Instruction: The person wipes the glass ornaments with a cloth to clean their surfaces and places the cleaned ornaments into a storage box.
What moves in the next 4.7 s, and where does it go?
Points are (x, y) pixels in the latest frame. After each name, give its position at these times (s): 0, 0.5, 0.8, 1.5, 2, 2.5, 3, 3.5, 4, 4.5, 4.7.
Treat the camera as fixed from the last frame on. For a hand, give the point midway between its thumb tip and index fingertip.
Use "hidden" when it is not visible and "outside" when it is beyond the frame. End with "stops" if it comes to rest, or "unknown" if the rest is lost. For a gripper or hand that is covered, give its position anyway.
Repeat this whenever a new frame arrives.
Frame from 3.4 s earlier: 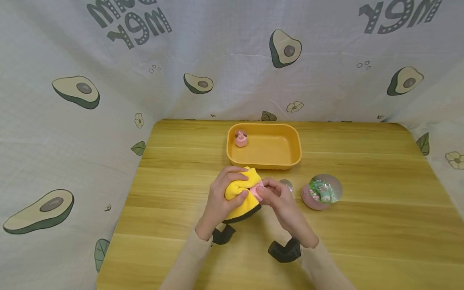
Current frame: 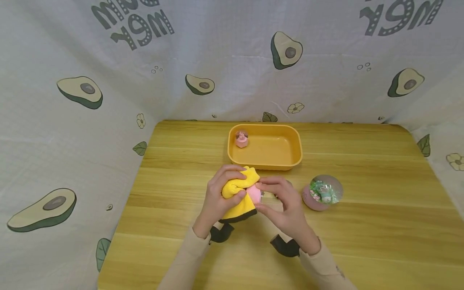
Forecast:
small snow globe with pink hexagonal base: (252, 194) (252, 192) (254, 193) (255, 191) (254, 189) (254, 192) (265, 187) (276, 187) (272, 188) (264, 187) (258, 189)
right hand: (265, 198) (262, 203) (265, 199) (267, 189) (266, 190) (266, 199) (277, 188) (287, 182) (274, 187) stops

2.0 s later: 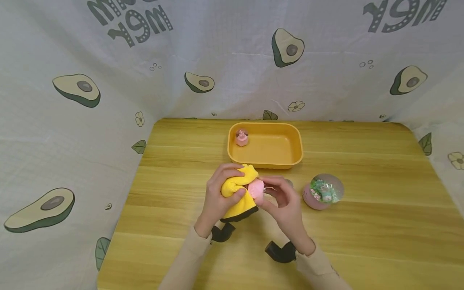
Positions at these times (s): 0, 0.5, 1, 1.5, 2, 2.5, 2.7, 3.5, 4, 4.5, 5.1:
small snow globe with pink hexagonal base: (254, 189) (254, 192) (266, 188) (277, 187) (273, 188) (264, 187) (259, 189) (256, 194) (255, 195) (258, 191) (257, 190)
right hand: (267, 190) (267, 199) (278, 188) (288, 183) (274, 188) (273, 188) (271, 189) (264, 199) (263, 202) (268, 191) (268, 187)

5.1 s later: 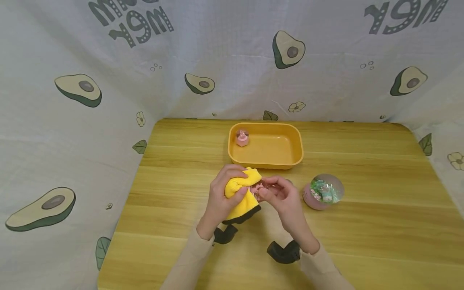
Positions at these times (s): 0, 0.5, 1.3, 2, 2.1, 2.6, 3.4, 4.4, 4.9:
left hand: (255, 183) (251, 179) (255, 185) (264, 191) (264, 191) (257, 184) (253, 185) (259, 189) (255, 185)
right hand: (269, 188) (261, 199) (268, 195) (274, 185) (274, 186) (270, 190) (264, 202) (270, 184) (265, 189)

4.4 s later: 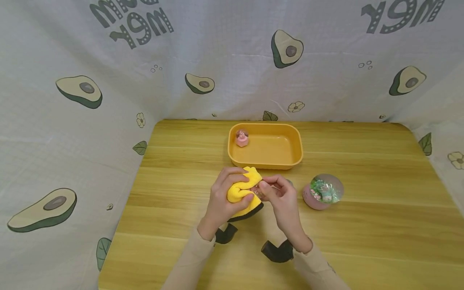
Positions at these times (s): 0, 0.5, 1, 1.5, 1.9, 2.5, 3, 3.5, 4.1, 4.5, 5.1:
yellow cloth with dark backing: (244, 193) (238, 196) (234, 199) (236, 197) (233, 193) (225, 194) stops
small snow globe with pink hexagonal base: (260, 191) (257, 188) (254, 195) (257, 193) (265, 191) (269, 160) (262, 142) (259, 138) stops
left hand: (259, 189) (255, 185) (252, 182) (250, 181) (246, 180) (234, 181) stops
right hand: (270, 183) (265, 188) (261, 203) (265, 194) (272, 189) (277, 157) (273, 136) (269, 131) stops

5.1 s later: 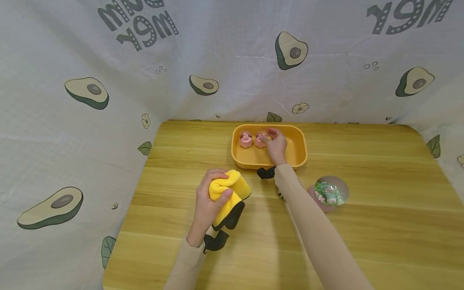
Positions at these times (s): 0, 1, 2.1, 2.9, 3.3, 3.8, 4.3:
yellow cloth with dark backing: (229, 197) (232, 196) (233, 197) (234, 199) (235, 197) (240, 196) (243, 196)
small snow globe with white base and red figure: (289, 190) (289, 190) (288, 190) (287, 191) (284, 188) (274, 191) (266, 192)
left hand: (239, 184) (242, 183) (243, 184) (244, 185) (245, 182) (251, 183) (258, 184)
right hand: (274, 132) (303, 146) (298, 187) (295, 193) (290, 190) (281, 192) (276, 193)

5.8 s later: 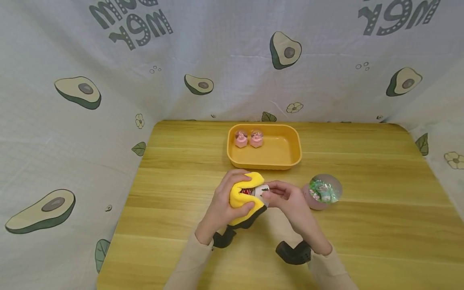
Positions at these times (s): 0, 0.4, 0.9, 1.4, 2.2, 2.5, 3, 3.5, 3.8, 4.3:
right hand: (270, 192) (268, 193) (267, 198) (270, 198) (272, 189) (271, 192) (267, 201) (271, 200) (273, 197) (273, 190)

